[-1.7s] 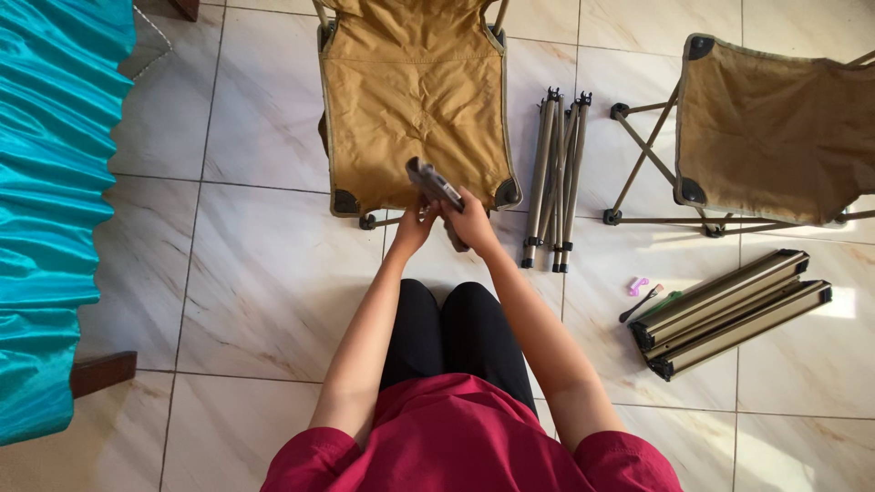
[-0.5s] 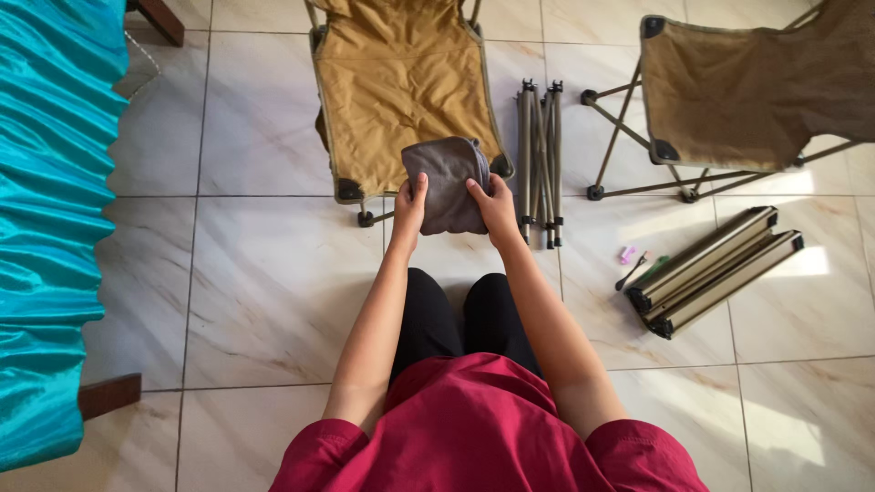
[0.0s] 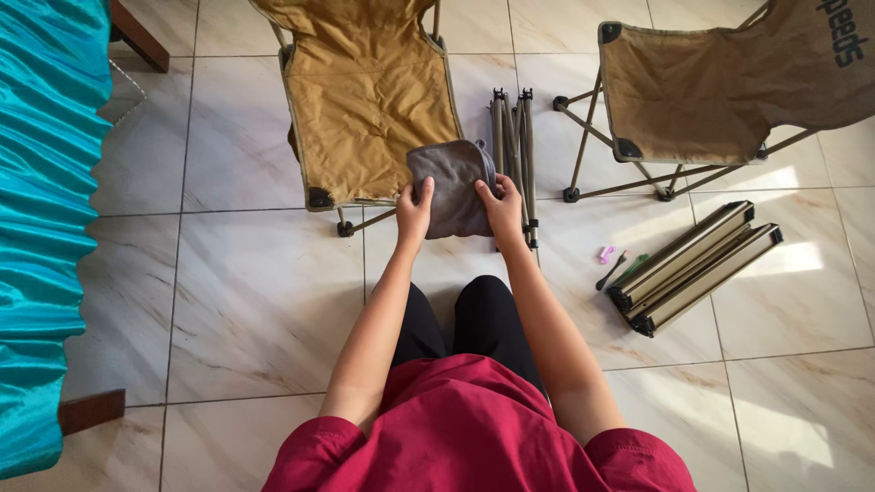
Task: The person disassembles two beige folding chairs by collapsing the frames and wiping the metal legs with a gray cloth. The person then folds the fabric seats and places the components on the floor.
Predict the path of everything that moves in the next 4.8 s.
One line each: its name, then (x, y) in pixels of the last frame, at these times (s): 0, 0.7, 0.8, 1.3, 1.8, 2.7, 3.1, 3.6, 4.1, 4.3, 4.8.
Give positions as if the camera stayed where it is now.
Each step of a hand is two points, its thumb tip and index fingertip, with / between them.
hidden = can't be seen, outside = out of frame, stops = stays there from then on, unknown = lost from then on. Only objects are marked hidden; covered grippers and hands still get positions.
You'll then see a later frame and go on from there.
gray cloth: (453, 187) (458, 183) (468, 179) (573, 168) (620, 171) (624, 159) stops
beige folding chair: (372, 107) (372, 107) (372, 107) (372, 107) (372, 107) (372, 107) (372, 107) (366, 99) (386, 88) (396, 91) (399, 103)
left hand: (430, 180)/(428, 186) (437, 175)/(431, 186) (447, 173)/(442, 182) (540, 168)/(538, 161) (592, 168)/(584, 155) (521, 154)/(517, 138) (385, 161)/(376, 151) (339, 192)/(313, 190) (386, 180)/(340, 148) (402, 178)/(355, 146) (404, 174)/(381, 142)
right hand: (479, 181)/(485, 174) (486, 179)/(496, 174) (497, 177)/(510, 174) (603, 173)/(607, 173) (647, 185)/(650, 179) (554, 160)/(556, 158) (457, 175)/(463, 166) (441, 188)/(469, 162) (440, 169)/(468, 134) (435, 170)/(458, 130) (426, 178)/(434, 137)

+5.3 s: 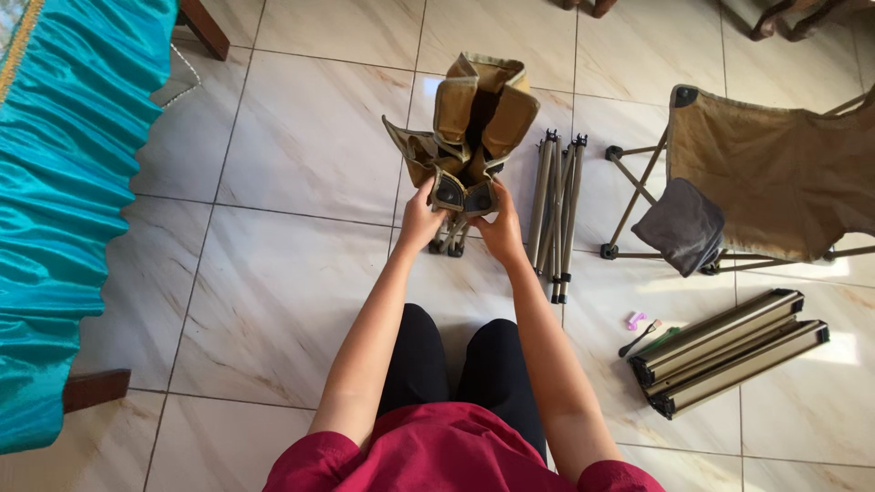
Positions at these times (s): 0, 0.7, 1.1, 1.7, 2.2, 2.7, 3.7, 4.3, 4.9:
beige folding chair: (468, 148) (478, 178) (479, 176) (469, 193) (477, 195) (477, 196) (477, 182) (488, 187) (488, 187)
left hand: (450, 204)/(440, 174) (473, 195)/(448, 159) (479, 239)/(440, 209) (456, 222)/(440, 210) (460, 209)/(456, 213) (463, 204)/(458, 206) (474, 202)/(469, 195) (486, 228)/(487, 218) (562, 250)/(569, 240)
right hand: (468, 219)/(494, 181) (490, 184)/(497, 179) (487, 168)/(498, 167) (472, 244)/(493, 238) (478, 230)/(485, 232) (482, 223)/(496, 226) (490, 209)/(489, 207) (499, 233)/(497, 228) (587, 253)/(581, 244)

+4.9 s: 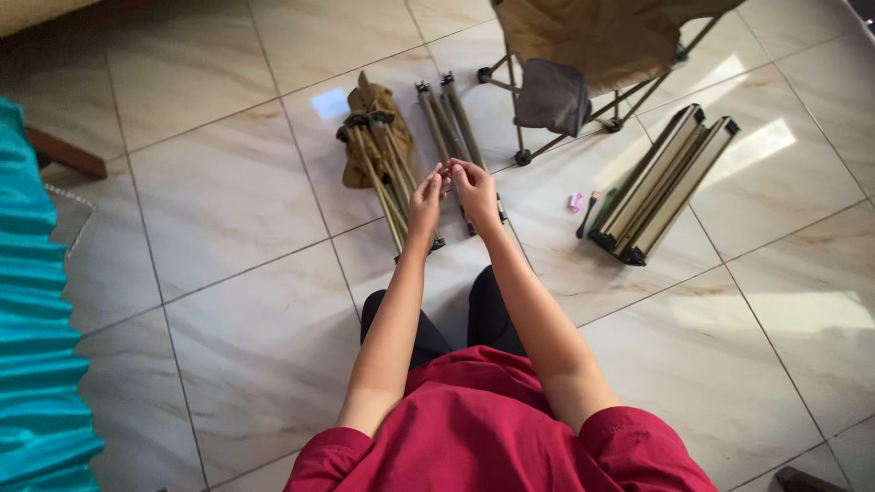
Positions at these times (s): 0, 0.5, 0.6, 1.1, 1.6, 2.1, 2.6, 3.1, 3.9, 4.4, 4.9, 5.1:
gray cloth: (552, 96) (552, 96) (552, 96) (533, 102) (532, 103) (542, 109) (560, 143) (559, 168) (555, 172) (544, 188) (538, 196) (537, 195)
left hand: (437, 176)/(442, 165) (494, 138)/(496, 132) (501, 130)/(503, 125) (507, 114)/(499, 99) (511, 109)/(506, 118) (516, 126)/(512, 123) (531, 160)/(525, 155) (530, 183)/(525, 177) (527, 191)/(524, 182) (515, 205)/(515, 195) (518, 210)/(512, 195) (521, 191)/(515, 179)
right hand: (457, 166)/(451, 162) (538, 131)/(534, 129) (546, 127)/(543, 125) (552, 118)/(568, 117) (545, 124)/(553, 129) (556, 130)/(563, 129) (572, 165)/(581, 162) (571, 190)/(583, 184) (567, 199)/(578, 196) (550, 214)/(562, 211) (546, 222)/(563, 214) (549, 203)/(559, 196)

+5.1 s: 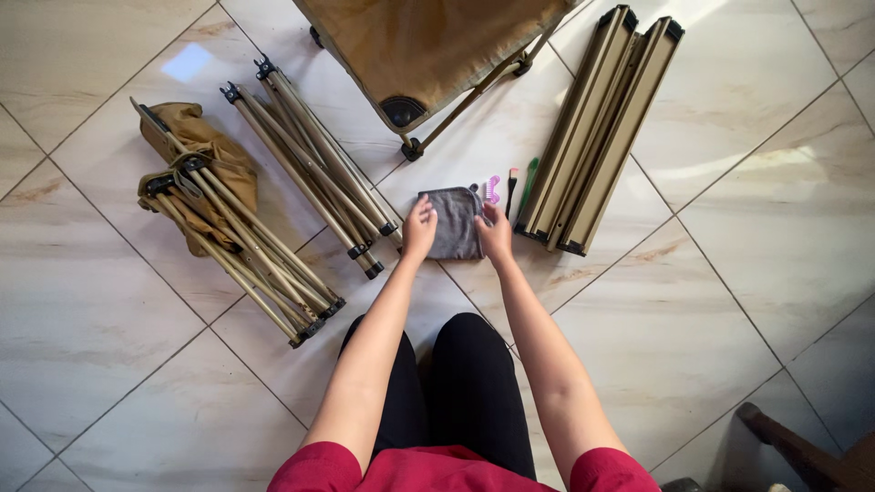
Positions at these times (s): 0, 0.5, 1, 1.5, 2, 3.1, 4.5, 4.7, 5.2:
beige folding chair: (427, 48) (427, 48) (432, 11) (441, 34) (414, 63) (403, 73) (377, 115) (379, 119) (357, 159)
left hand: (436, 208)/(426, 191) (404, 139)/(415, 141) (401, 141)/(410, 149) (355, 165)/(369, 169) (338, 185)/(351, 189) (339, 184)/(303, 164) (390, 164)/(355, 143) (387, 168)/(354, 145) (360, 162)/(327, 151)
right hand: (474, 213)/(484, 198) (475, 123)/(481, 109) (450, 119)/(451, 107) (410, 156)/(411, 143) (511, 128)/(527, 116) (531, 86)/(543, 70) (420, 161)/(419, 111) (401, 173)/(427, 117) (389, 160)/(402, 109)

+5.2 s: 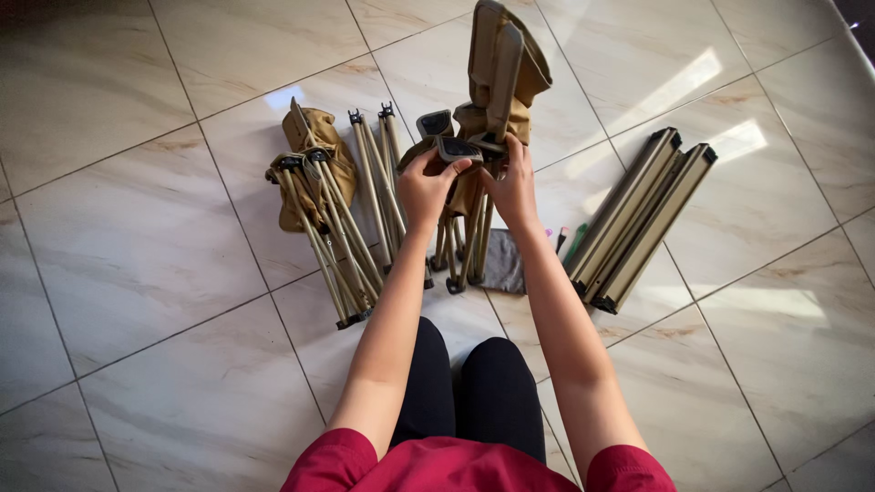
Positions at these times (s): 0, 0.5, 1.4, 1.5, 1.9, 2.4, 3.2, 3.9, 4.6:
beige folding chair: (474, 153) (452, 159) (442, 182) (441, 181) (435, 178) (425, 173) (420, 163) (440, 214) (445, 230)
left hand: (468, 160)/(439, 150) (432, 139)/(409, 124) (427, 152)/(407, 145) (430, 156)/(407, 144) (426, 169)/(413, 162) (428, 217)/(409, 197) (435, 239)/(422, 220) (446, 309)/(442, 285) (442, 326)/(445, 305)
right hand: (482, 170)/(505, 133) (454, 168)/(473, 143) (443, 189)/(456, 178) (443, 188)/(456, 175) (442, 199)/(456, 182) (449, 230)/(455, 213) (454, 239)/(456, 228) (465, 291)/(466, 266) (471, 307)/(469, 284)

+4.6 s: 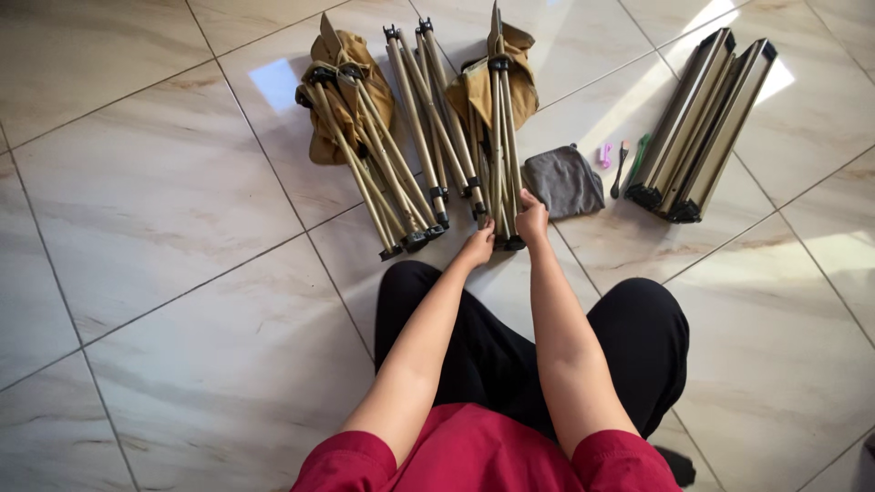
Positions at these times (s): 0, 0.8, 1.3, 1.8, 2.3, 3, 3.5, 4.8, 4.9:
gray cloth: (563, 182) (563, 182) (550, 174) (518, 152) (513, 175) (507, 180) (514, 186) (529, 211) (531, 198)
beige folding chair: (495, 126) (496, 121) (492, 113) (494, 145) (498, 129) (501, 132) (510, 136) (519, 143) (520, 141)
left hand: (496, 230)/(497, 210) (515, 217)/(481, 205) (509, 222)/(479, 198) (492, 214)/(484, 193) (494, 227)/(486, 203) (493, 236)/(488, 221) (495, 235)/(489, 221) (503, 233)/(496, 218) (504, 236)/(497, 218)
right hand: (525, 208)/(521, 184) (510, 211)/(508, 197) (529, 210)/(539, 188) (510, 171)/(519, 167) (498, 201)/(513, 196) (491, 203)/(503, 171) (501, 205)/(520, 178) (531, 200)/(538, 208) (527, 189)/(544, 193)

